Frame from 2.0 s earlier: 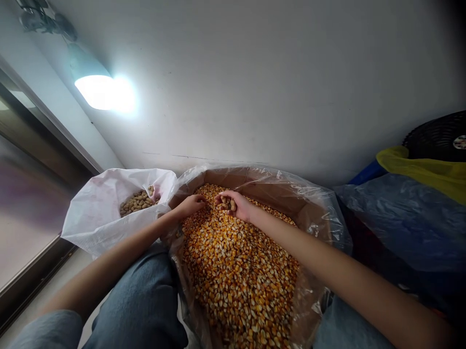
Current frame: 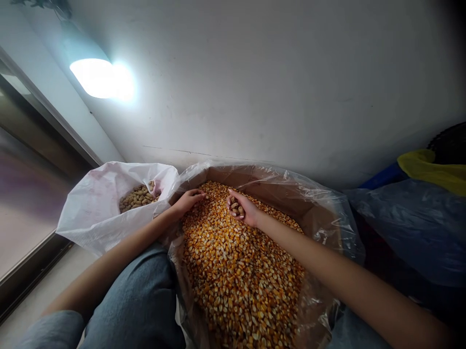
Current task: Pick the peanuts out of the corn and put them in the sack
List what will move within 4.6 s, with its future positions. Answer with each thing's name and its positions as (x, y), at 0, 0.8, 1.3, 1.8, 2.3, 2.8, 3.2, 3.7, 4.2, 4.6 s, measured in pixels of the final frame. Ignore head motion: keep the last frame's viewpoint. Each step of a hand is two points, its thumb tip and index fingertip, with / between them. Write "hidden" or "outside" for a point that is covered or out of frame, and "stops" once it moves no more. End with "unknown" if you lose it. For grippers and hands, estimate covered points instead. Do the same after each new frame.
handful of peanuts: (236, 207) (175, 168) hidden hidden hidden hidden hidden hidden hidden hidden
handful of peanuts: hidden hidden hidden hidden hidden (250, 223) (248, 274) (257, 243) (253, 248) (239, 258)
left hand: (208, 196)/(207, 196) (112, 171)/(115, 167) (145, 186)/(150, 181) (219, 199)/(220, 197) (206, 226)/(206, 220) (208, 226)/(207, 222) (208, 229)/(211, 220) (207, 230)/(208, 224) (210, 211)/(217, 215) (224, 267)/(223, 266)
right hand: (230, 191)/(231, 203) (176, 146)/(168, 158) (192, 262)/(187, 240) (213, 304)/(209, 283) (221, 225)/(220, 224) (247, 204)/(248, 220) (250, 291)/(241, 279) (248, 252)/(245, 249) (242, 237)/(239, 246) (236, 268)/(235, 263)

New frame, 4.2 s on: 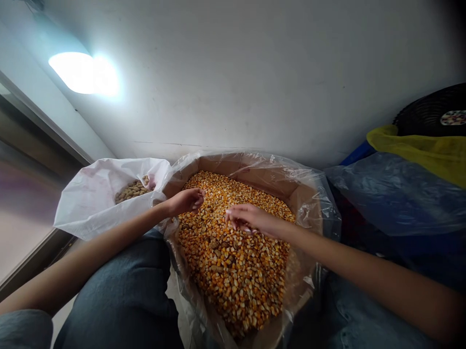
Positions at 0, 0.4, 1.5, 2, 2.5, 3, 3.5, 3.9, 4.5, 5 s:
handful of peanuts: (240, 222) (229, 234) hidden (243, 220) (240, 226) (242, 223) (244, 222) (240, 221) (235, 218) (231, 217)
handful of peanuts: (198, 201) hidden hidden (198, 218) (200, 218) (199, 211) (197, 203) (196, 205) (194, 208) (193, 210)
left hand: (201, 196)/(208, 199) (215, 243)/(215, 243) (210, 242)/(207, 240) (208, 222)/(214, 223) (215, 216)/(210, 223) (217, 235)/(219, 234) (202, 184)/(201, 196) (210, 216)/(205, 218) (207, 235)/(202, 237) (208, 200)/(198, 210)
right hand: (229, 213)/(227, 223) (226, 242)/(226, 239) (224, 238)/(222, 235) (234, 202)/(238, 217) (233, 240)/(236, 238) (235, 228)/(232, 231) (229, 209)/(231, 221) (225, 220)/(220, 217) (222, 224)/(222, 227) (216, 217)/(213, 216)

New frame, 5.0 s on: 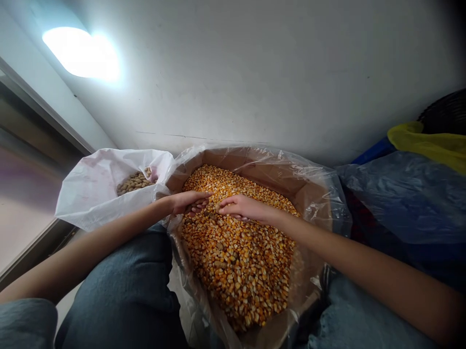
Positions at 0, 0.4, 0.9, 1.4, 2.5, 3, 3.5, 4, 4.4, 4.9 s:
handful of peanuts: (237, 213) (241, 203) (244, 202) (248, 201) (231, 206) (232, 205) (232, 205) (233, 204) (232, 205) hidden
handful of peanuts: (197, 205) hidden hidden hidden (193, 187) (195, 197) (194, 197) (193, 197) (178, 193) (131, 178)
left hand: (213, 196)/(203, 205) (216, 222)/(215, 216) (212, 200)/(211, 205) (206, 217)/(208, 212) (199, 176)/(202, 183) (202, 206)/(195, 207) (192, 224)/(190, 224) (204, 203)/(205, 205) (191, 183)/(190, 189) (138, 176)/(136, 167)
right hand: (222, 213)/(218, 212) (231, 188)/(231, 200) (221, 212)/(221, 213) (235, 192)/(241, 197) (222, 193)/(218, 199) (212, 206)/(214, 208) (214, 206)/(213, 208) (214, 199)/(212, 197) (214, 199)/(213, 200) (210, 212)/(212, 211)

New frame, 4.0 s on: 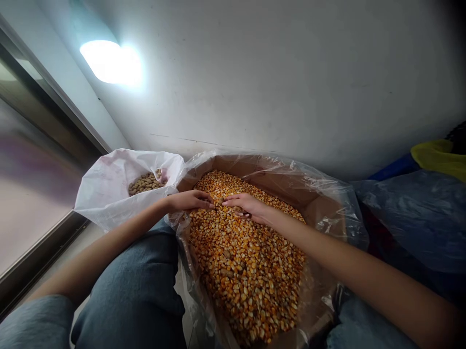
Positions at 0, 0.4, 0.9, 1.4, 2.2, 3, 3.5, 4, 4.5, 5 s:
handful of peanuts: (242, 211) (242, 212) hidden hidden hidden hidden hidden hidden (255, 204) (255, 206)
handful of peanuts: (204, 202) (189, 197) (144, 178) hidden hidden hidden hidden hidden hidden hidden
left hand: (215, 209)/(215, 210) (203, 187)/(201, 193) (151, 177)/(150, 168) (196, 218)/(194, 216) (192, 217)/(191, 218) (219, 193)/(215, 203) (218, 207)/(217, 206) (221, 198)/(216, 203) (215, 184)/(209, 194) (212, 211)/(215, 210)
right hand: (224, 205)/(222, 202) (224, 204)/(222, 206) (219, 217)/(220, 216) (226, 210)/(226, 209) (235, 201)/(235, 204) (237, 200)/(237, 204) (238, 200)/(238, 203) (239, 199)/(239, 201) (246, 192)/(249, 198) (248, 194)/(248, 200)

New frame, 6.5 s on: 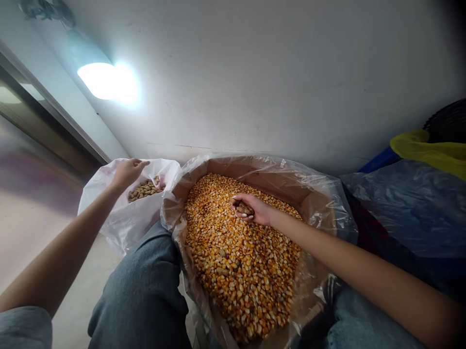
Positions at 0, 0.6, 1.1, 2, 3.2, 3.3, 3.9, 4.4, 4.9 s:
handful of peanuts: (244, 208) (209, 177) (188, 192) hidden hidden hidden hidden hidden hidden
left hand: (145, 166)/(142, 166) (212, 218)/(216, 208) (203, 223)/(206, 215) (220, 202)/(218, 202) (221, 197)/(215, 203) (222, 193)/(215, 204) (232, 196)/(226, 205) (232, 203)/(231, 206) (243, 220)/(240, 215)
right hand: (234, 198)/(235, 206) (199, 169)/(202, 172) (184, 199)/(183, 198) (218, 277)/(212, 267) (246, 199)/(239, 206) (247, 197)/(239, 206) (249, 196)/(237, 207) (245, 202)/(239, 203) (250, 203)/(245, 196)

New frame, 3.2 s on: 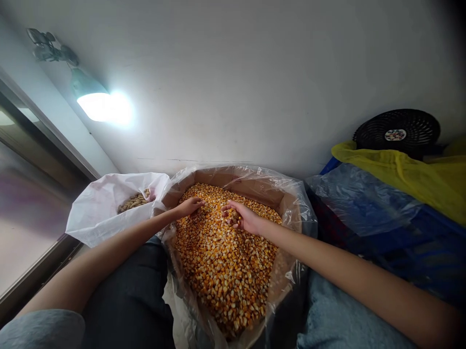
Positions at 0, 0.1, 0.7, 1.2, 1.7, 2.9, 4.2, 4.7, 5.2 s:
handful of peanuts: (232, 216) (232, 215) (232, 217) (232, 216) (235, 213) (238, 213) (240, 215) (224, 208) (216, 206)
left hand: (208, 202)/(203, 209) (208, 199)/(203, 210) (218, 202)/(213, 211) (217, 208)/(217, 211) (227, 221)/(225, 218) (199, 194)/(199, 201) (207, 205)/(209, 205) (211, 197)/(218, 203) (216, 193)/(226, 204)
right hand: (228, 202)/(223, 209) (229, 201)/(223, 209) (230, 199)/(221, 209) (226, 204)/(222, 206) (232, 205)/(227, 200) (234, 207)/(232, 209) (234, 205)/(232, 212) (236, 211)/(228, 202) (223, 204)/(221, 200)

